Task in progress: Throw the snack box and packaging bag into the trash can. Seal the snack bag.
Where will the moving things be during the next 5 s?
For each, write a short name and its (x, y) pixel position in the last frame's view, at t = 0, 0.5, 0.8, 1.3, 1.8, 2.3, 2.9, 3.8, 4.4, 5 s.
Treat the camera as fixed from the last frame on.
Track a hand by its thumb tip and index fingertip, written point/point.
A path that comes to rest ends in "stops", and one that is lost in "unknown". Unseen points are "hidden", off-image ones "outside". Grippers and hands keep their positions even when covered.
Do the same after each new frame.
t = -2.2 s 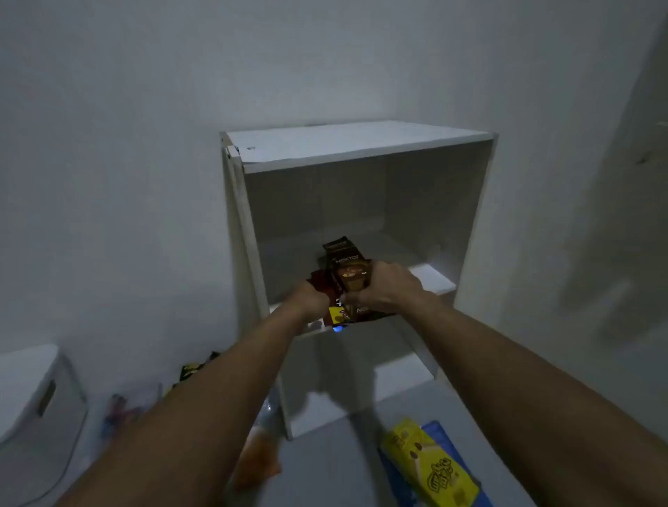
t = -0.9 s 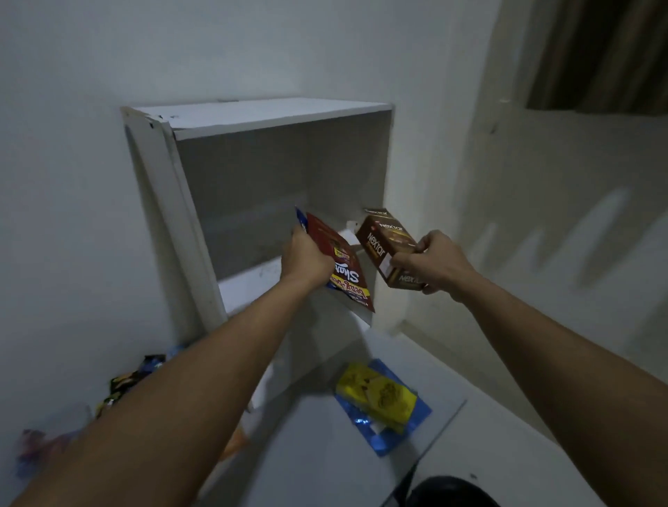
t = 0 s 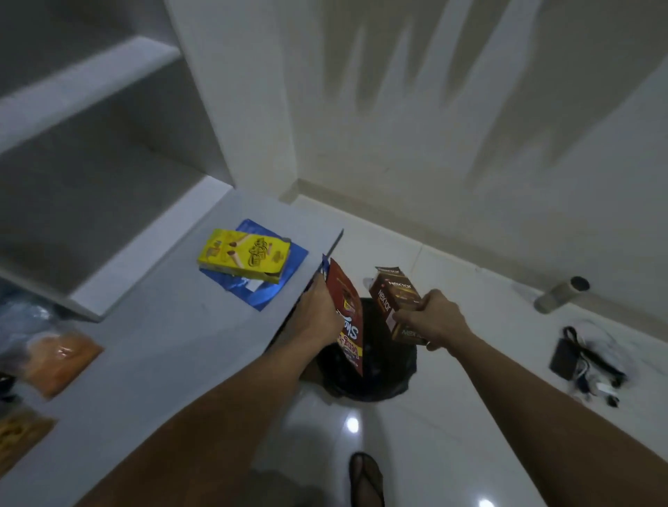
brown snack box: (398, 304) (391, 346) (382, 351) (361, 360) (361, 360) (361, 360) (361, 360) hidden hidden hidden
dark red snack packet: (347, 315) (344, 352) (343, 353) (338, 358) (338, 358) (338, 358) (338, 358) (338, 358) (338, 358) hidden
yellow snack box: (244, 254) (244, 254) (244, 254) (244, 254) (239, 254) (259, 231) (398, 276) (372, 363) (372, 363) hidden
blue snack packet: (254, 274) (254, 274) (254, 274) (254, 274) (254, 274) (257, 267) (359, 293) (349, 357) stops
left hand: (341, 314)/(329, 280) (343, 339)/(335, 313) (354, 337)/(330, 312) (334, 299)/(327, 298) (220, 287)/(210, 289) (244, 267)/(235, 263) (348, 281)/(346, 268) (355, 302)/(343, 296) (208, 294)/(186, 285) outside
right hand: (392, 314)/(418, 304) (385, 346)/(407, 337) (380, 334)/(404, 334) (352, 268)/(365, 271) (259, 282)/(259, 237) (267, 248)/(277, 223) (396, 289)/(411, 283) (375, 284)/(392, 286) (226, 272)/(238, 238) outside

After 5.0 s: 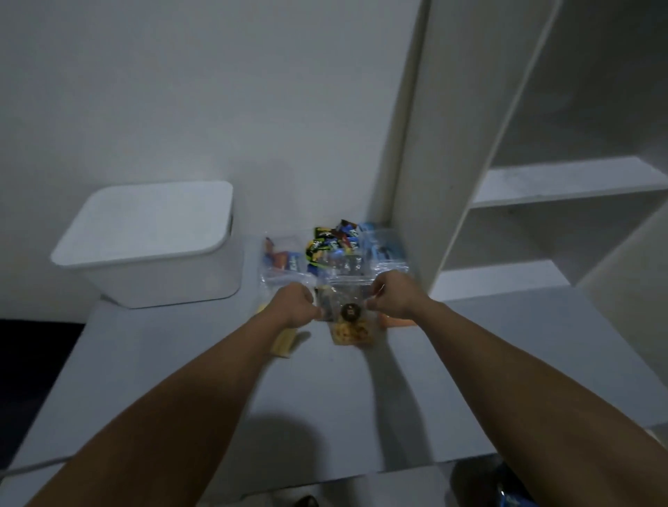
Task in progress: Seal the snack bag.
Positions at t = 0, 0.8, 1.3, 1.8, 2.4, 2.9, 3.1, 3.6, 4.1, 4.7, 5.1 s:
zip bag of pale yellow sticks: (282, 332) (272, 315) (264, 315) (255, 286) (253, 293) (228, 279) (225, 279) (220, 271) (222, 254) (222, 252) (222, 246)
left hand: (324, 316)/(317, 316) (263, 284)/(266, 268) (246, 281)/(255, 275) (226, 278)/(225, 268) (211, 268)/(210, 263) (200, 248)/(193, 243) (201, 243)/(195, 239) (209, 228)/(203, 225) (213, 219)/(209, 215) stops
right hand: (367, 307)/(372, 299) (303, 286)/(311, 276) (293, 274)/(287, 274) (287, 261)/(281, 261) (281, 251)/(280, 249) (249, 232)/(251, 234) (242, 234)/(243, 229) (228, 226)/(231, 225) (224, 218)/(223, 218) (229, 217)/(228, 211) (244, 213)/(240, 210)

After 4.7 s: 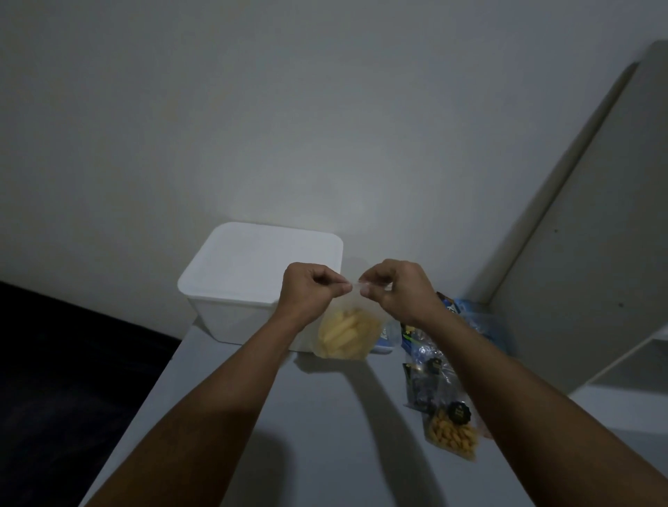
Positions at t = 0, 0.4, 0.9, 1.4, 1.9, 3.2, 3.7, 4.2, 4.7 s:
zip bag of pale yellow sticks: (349, 324) (350, 317) (346, 327) (347, 333) (342, 334) (334, 359) (337, 353) (349, 363) (349, 363)
left hand: (349, 287)/(346, 283) (351, 285)/(347, 281) (335, 282)/(330, 280) (326, 280)/(325, 277) (342, 295)/(344, 300) (312, 332)/(311, 331) (314, 326)/(297, 311) (448, 379)/(446, 373) (446, 388)/(443, 370)
right hand: (363, 289)/(361, 282) (377, 287)/(373, 283) (383, 292)/(384, 287) (381, 298)/(382, 293) (365, 313)/(367, 302) (349, 315)/(351, 318) (381, 308)/(383, 301) (499, 361)/(493, 357) (505, 394)/(491, 378)

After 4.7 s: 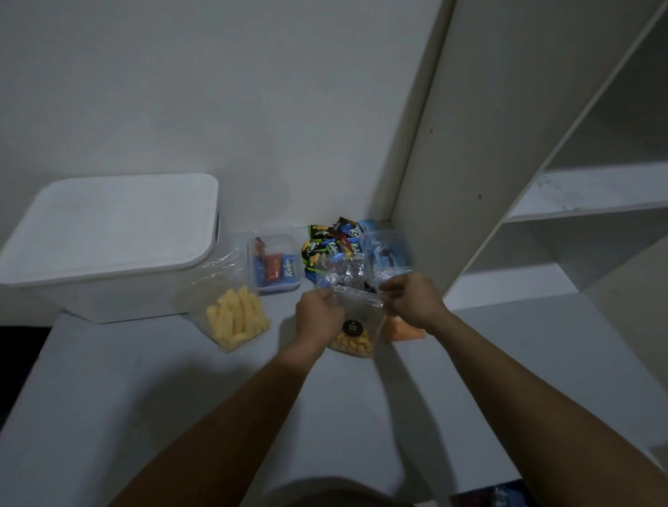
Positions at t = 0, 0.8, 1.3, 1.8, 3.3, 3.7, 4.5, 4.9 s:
zip bag of small golden snacks: (354, 326) (272, 290) (241, 272) (229, 274) (237, 258) (241, 261) (249, 258) (252, 255)
left hand: (338, 311)/(338, 294) (275, 251)/(276, 242) (258, 228)/(259, 220) (264, 225)/(260, 224) (267, 207)/(266, 201) (261, 213)/(261, 205) (262, 212)/(258, 208) (252, 203)/(248, 200)
right hand: (392, 303)/(382, 291) (334, 244)/(331, 224) (322, 228)/(321, 206) (307, 228)/(307, 212) (276, 207)/(281, 210) (278, 212)/(280, 213) (291, 216)/(295, 213) (295, 213)/(302, 212)

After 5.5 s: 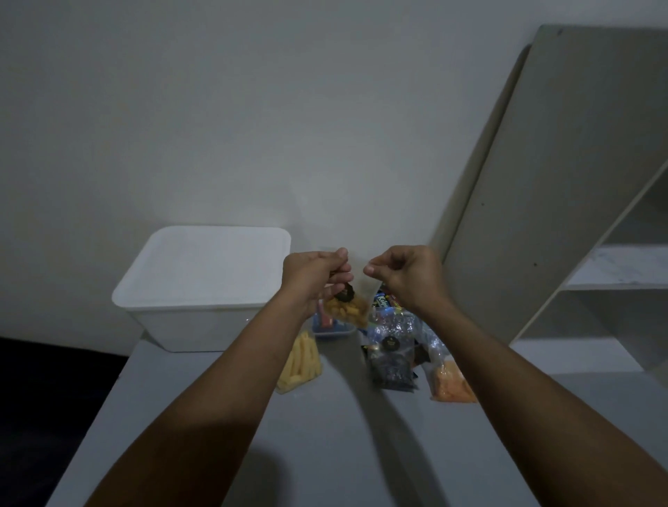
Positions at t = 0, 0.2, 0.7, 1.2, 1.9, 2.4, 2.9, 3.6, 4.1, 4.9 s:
zip bag of small golden snacks: (345, 296) (340, 301) (342, 312) (323, 354) (304, 370) (316, 374) stops
zip bag of dark snacks: (392, 350) (392, 350) (392, 350) (392, 350) (392, 350) (392, 350) (391, 345) (397, 318) (409, 310) (419, 294)
left hand: (346, 251)/(346, 261) (344, 262)/(345, 264) (332, 277)/(337, 280) (303, 333)/(304, 331) (292, 343)/(275, 326) (381, 334)/(375, 336) (391, 342)/(375, 327) (385, 322)/(381, 300) (388, 282)/(386, 274) (402, 255)/(405, 251)
right hand: (364, 266)/(369, 266) (358, 276)/(364, 275) (362, 273)/(364, 288) (348, 331)/(354, 334) (331, 337)/(328, 332) (404, 347)/(409, 337) (403, 323)/(417, 319) (417, 302)/(409, 293) (430, 277)/(430, 272) (429, 255)/(433, 256)

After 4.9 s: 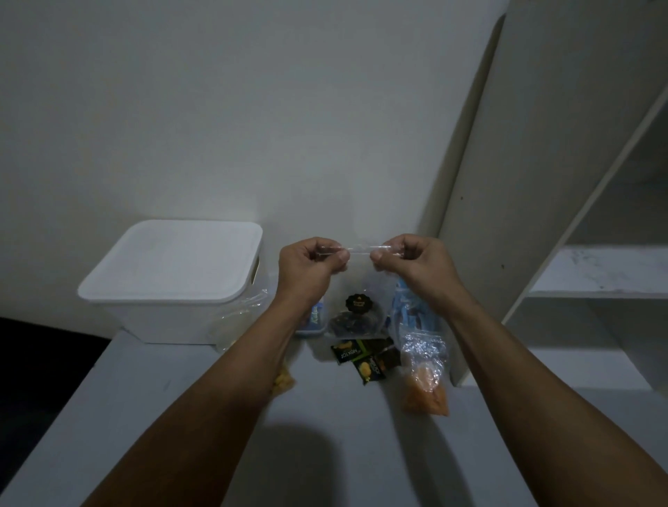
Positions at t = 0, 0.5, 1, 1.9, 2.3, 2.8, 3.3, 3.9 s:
zip bag of dark snacks: (357, 298) (352, 299) (359, 300) (353, 303) (356, 297) (356, 289) (347, 293) (327, 342)
left hand: (345, 255)/(344, 250) (355, 260)/(354, 254) (356, 258)/(357, 256) (358, 255)/(355, 253) (335, 248)/(332, 250) (349, 249)/(349, 260) (339, 262)/(349, 271) (295, 307)/(297, 305)
right hand: (374, 256)/(378, 257) (370, 260)/(373, 259) (371, 257)/(373, 260) (375, 261)/(376, 257) (388, 257)/(392, 255) (376, 258)/(379, 252) (371, 268)/(370, 272) (344, 308)/(347, 306)

